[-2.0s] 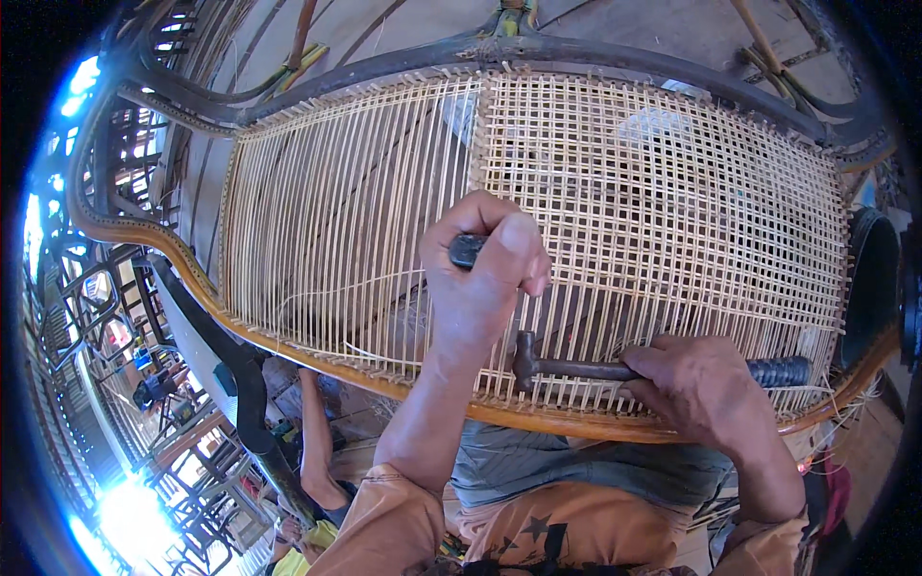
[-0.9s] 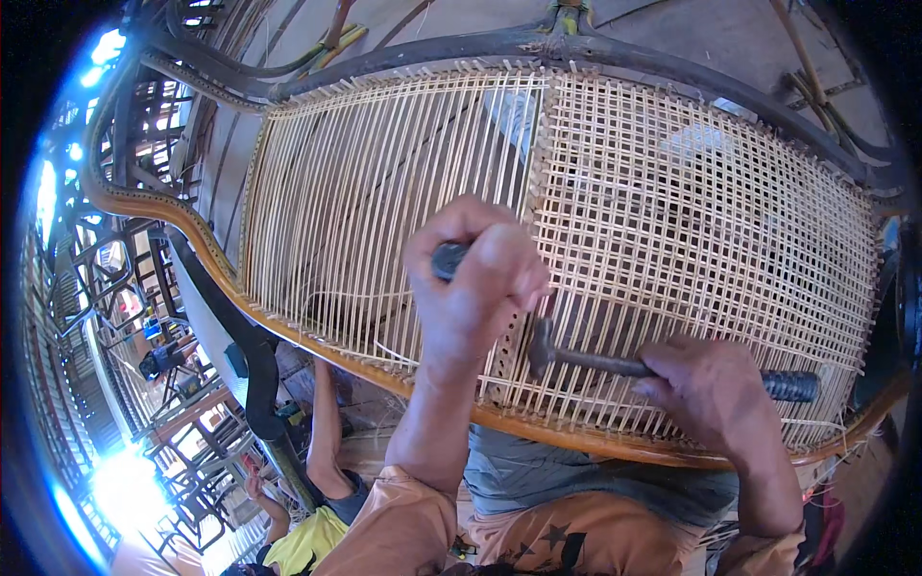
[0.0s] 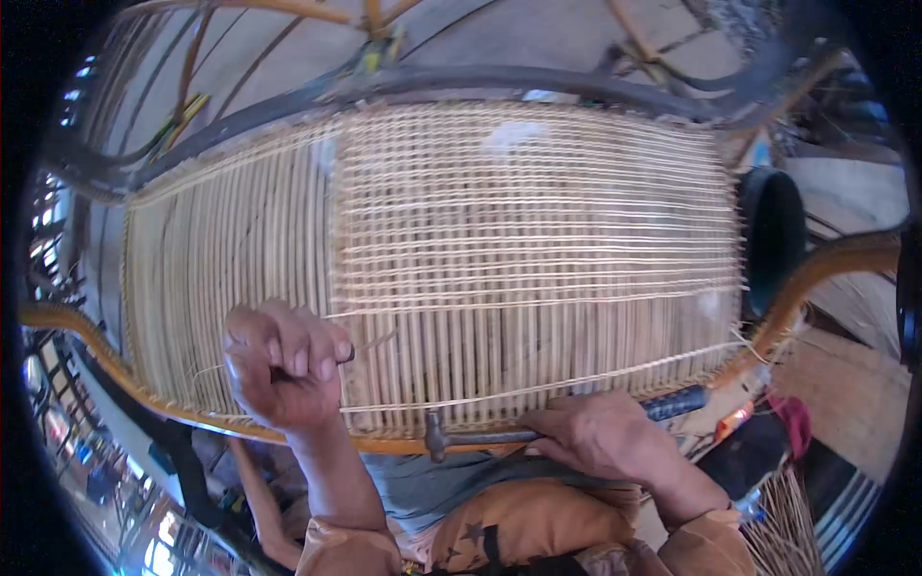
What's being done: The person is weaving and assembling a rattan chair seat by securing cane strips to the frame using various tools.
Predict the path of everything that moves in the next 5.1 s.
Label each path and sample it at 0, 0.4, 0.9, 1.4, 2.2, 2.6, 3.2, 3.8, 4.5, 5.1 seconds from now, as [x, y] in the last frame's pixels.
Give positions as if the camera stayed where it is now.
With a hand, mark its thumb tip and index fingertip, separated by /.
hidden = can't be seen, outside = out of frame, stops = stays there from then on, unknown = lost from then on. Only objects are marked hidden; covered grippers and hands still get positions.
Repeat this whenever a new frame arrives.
hammer with wrapped grip: [562, 425] [638, 403] [626, 350] [700, 395] [696, 353] [703, 374] [702, 373] [708, 379] [679, 382] [653, 376]
knife with dark handle: [288, 367] [387, 331] [461, 289] [570, 298] [630, 277] [632, 271] [656, 270] [668, 272] [505, 313] [494, 299]
left hand: [243, 349]/[280, 350] [420, 293]/[420, 309] [506, 246]/[501, 276] [610, 257]/[600, 284] [673, 248]/[652, 272] [673, 241]/[654, 265] [697, 250]/[682, 268] [706, 250]/[690, 272] [552, 263]/[544, 292] [543, 258]/[537, 282]
right hand: [539, 444]/[540, 420] [617, 418]/[625, 402] [599, 369]/[608, 356] [685, 405]/[691, 393] [681, 367]/[690, 359] [687, 384]/[696, 376] [692, 377]/[697, 366] [696, 388]/[702, 379] [662, 393]/[674, 383] [632, 384]/[645, 375]

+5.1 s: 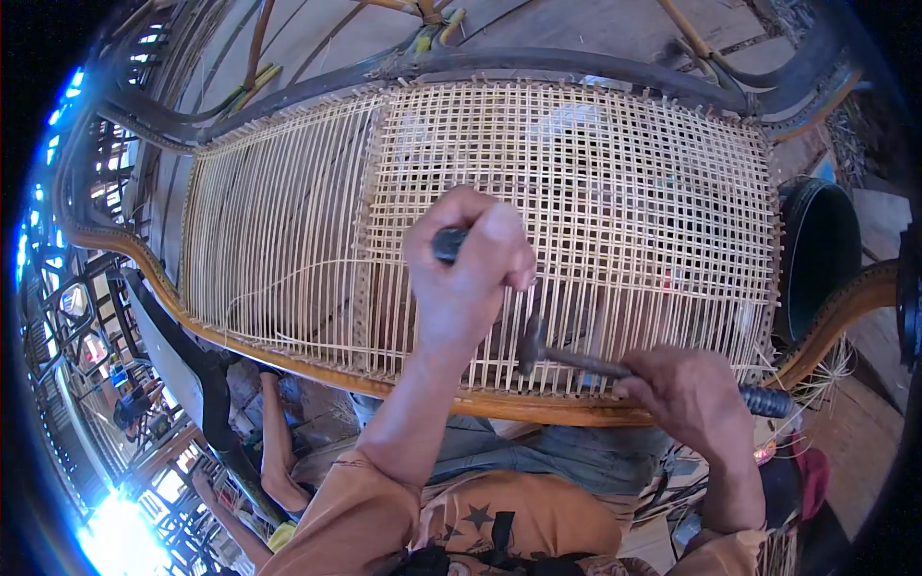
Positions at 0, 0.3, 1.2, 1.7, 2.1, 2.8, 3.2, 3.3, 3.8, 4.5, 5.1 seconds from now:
hammer with wrapped grip: [651, 377] [669, 395] [694, 394] [682, 493] hidden hidden hidden hidden hidden [670, 478] [670, 478]
knife with dark handle: [452, 246] [534, 254] [563, 286] [571, 540] [621, 557] [553, 345] [537, 311] [531, 314] [538, 311] [716, 460] [719, 460]
large black-handled shears: hidden hidden hidden [662, 480] [662, 480] [662, 480] [662, 480] [662, 480] [662, 480] [662, 480] [666, 522]
long thin cane strip: [295, 274] [295, 274] [295, 274] [295, 274] [295, 274] [295, 274] [295, 274] [295, 274] [295, 274] [275, 283] [257, 291]
left hand: [501, 211]/[504, 238] [576, 217]/[573, 247] [602, 258]/[584, 279] [613, 546]/[606, 534] [635, 564]/[658, 572] [528, 332]/[494, 270] [524, 273]/[485, 218] [523, 273]/[486, 217] [509, 282]/[475, 234] [352, 292]/[351, 274] [353, 263]/[346, 256]
right hand: [626, 381]/[644, 375] [643, 403]/[660, 394] [672, 405]/[685, 387] [679, 493]/[675, 499] [660, 479]/[663, 472] [571, 339]/[579, 297] [546, 311]/[553, 271] [542, 306]/[549, 269] [553, 309]/[561, 272] [705, 452]/[721, 445] [672, 503]/[673, 495]

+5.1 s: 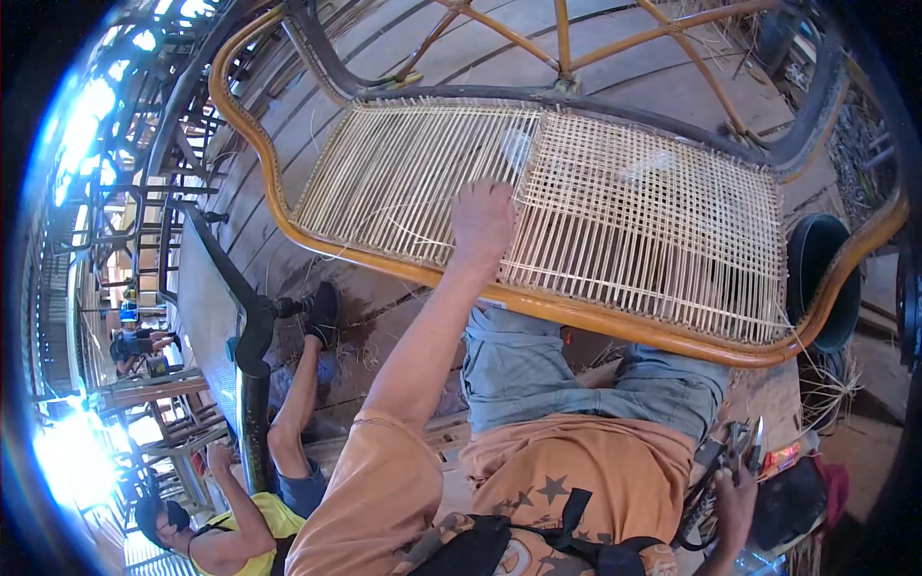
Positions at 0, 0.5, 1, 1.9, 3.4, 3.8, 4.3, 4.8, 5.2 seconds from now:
large black-handled shears: [716, 490] [663, 327] [555, 266] [710, 449] [711, 470] hidden hidden hidden hidden
long thin cane strip: [411, 204] [401, 208] [415, 200] [435, 284] [609, 354] [583, 336] stops
left hand: [511, 203]/[507, 196] [507, 203]/[505, 204] [510, 205]/[506, 206] [540, 294]/[536, 291] [582, 302]/[579, 292] [514, 219]/[506, 206] [516, 218]/[512, 201] [524, 226]/[519, 200] [531, 225]/[525, 199]
right hand: [721, 470]/[719, 467] [659, 310]/[644, 317] [520, 233]/[527, 258] [704, 443]/[714, 437] [791, 271]/[790, 264] [736, 276]/[733, 271] [588, 236]/[587, 226] [542, 209]/[539, 190] [544, 209]/[538, 193]

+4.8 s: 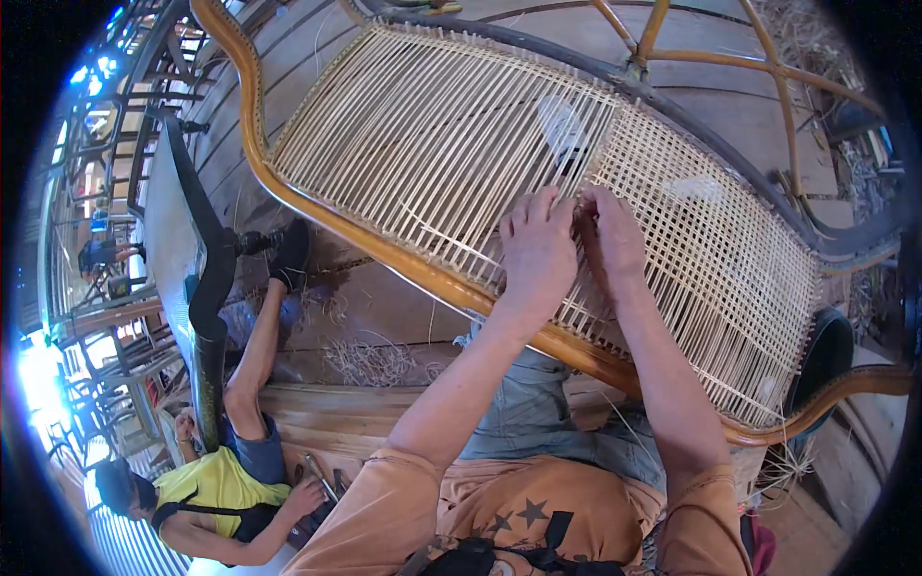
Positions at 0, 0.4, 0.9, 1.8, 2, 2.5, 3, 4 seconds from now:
left hand: [564, 236]/[566, 203] [572, 238]/[574, 203] [462, 258]/[460, 230] [463, 330]/[459, 303] [466, 332]/[458, 304] [477, 336]/[467, 304] [450, 325]/[427, 298] [430, 295]/[422, 285]
right hand: [586, 217]/[590, 195] [590, 218]/[588, 198] [591, 220]/[585, 206] [585, 232]/[579, 209] [572, 237]/[571, 212] [620, 254]/[621, 234] [807, 231]/[806, 226] [781, 211]/[778, 215]

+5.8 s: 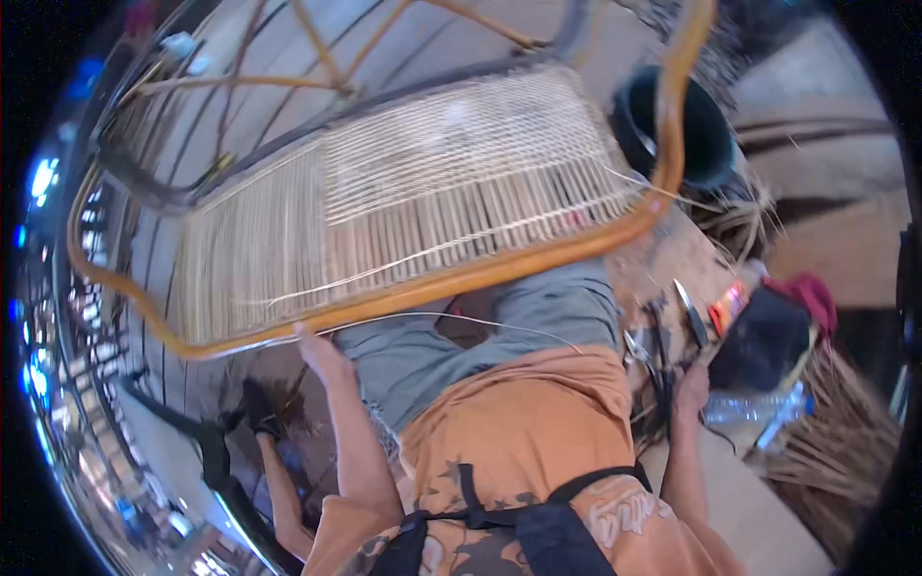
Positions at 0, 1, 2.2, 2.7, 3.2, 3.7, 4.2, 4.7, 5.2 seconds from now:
pliers with tan handles: hidden hidden [674, 373] [612, 291] [580, 258] [454, 325] [398, 333] stops
left hand: [294, 327]/[305, 323] [313, 347]/[302, 339] [488, 324]/[484, 311] [489, 252]/[490, 241] [522, 249]/[522, 238] [343, 294]/[342, 279] [348, 305]/[347, 287] [361, 298]/[360, 287] [362, 302]/[361, 292]
right hand: [677, 367]/[693, 356] [675, 365]/[683, 370] [729, 326]/[714, 331] [607, 318]/[608, 310] [607, 276]/[602, 253] [460, 337]/[458, 335] [400, 344]/[398, 350] [396, 344]/[391, 349] [391, 348]/[393, 353]

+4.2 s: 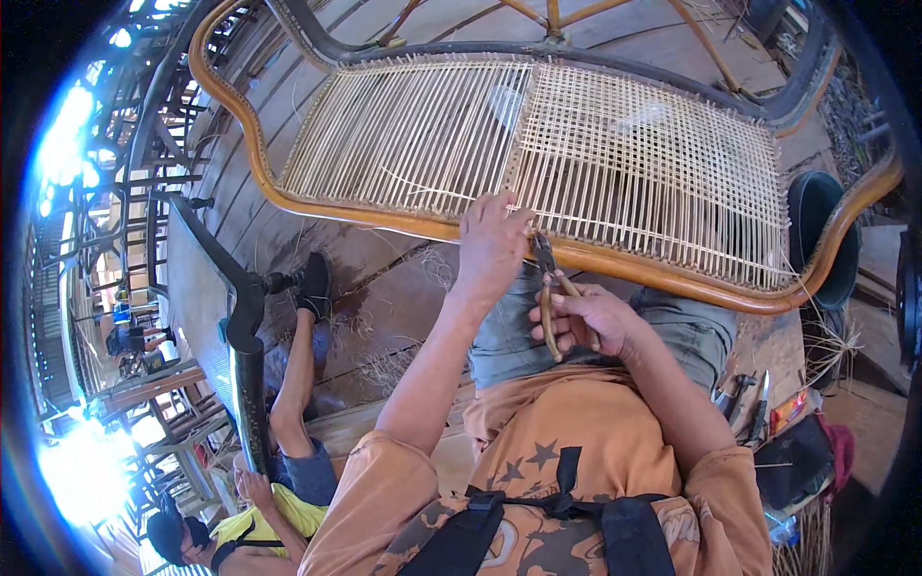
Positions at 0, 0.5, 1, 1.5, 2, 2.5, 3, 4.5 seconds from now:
pliers with tan handles: [552, 285] [550, 285] [543, 285] [568, 289] [640, 231] [607, 192] [557, 156] [765, 359]
left hand: [516, 233]/[527, 216] [530, 233]/[535, 223] [529, 238]/[533, 228] [493, 175]/[491, 173] [509, 141]/[506, 142] [515, 144]/[511, 145] [522, 147]/[515, 144] [491, 198]/[473, 203]
right hand: [551, 297]/[540, 301] [546, 295]/[534, 296] [533, 295]/[528, 300] [563, 315]/[557, 310] [634, 261]/[625, 259] [612, 223]/[603, 210] [574, 194]/[579, 154] [746, 376]/[767, 352]

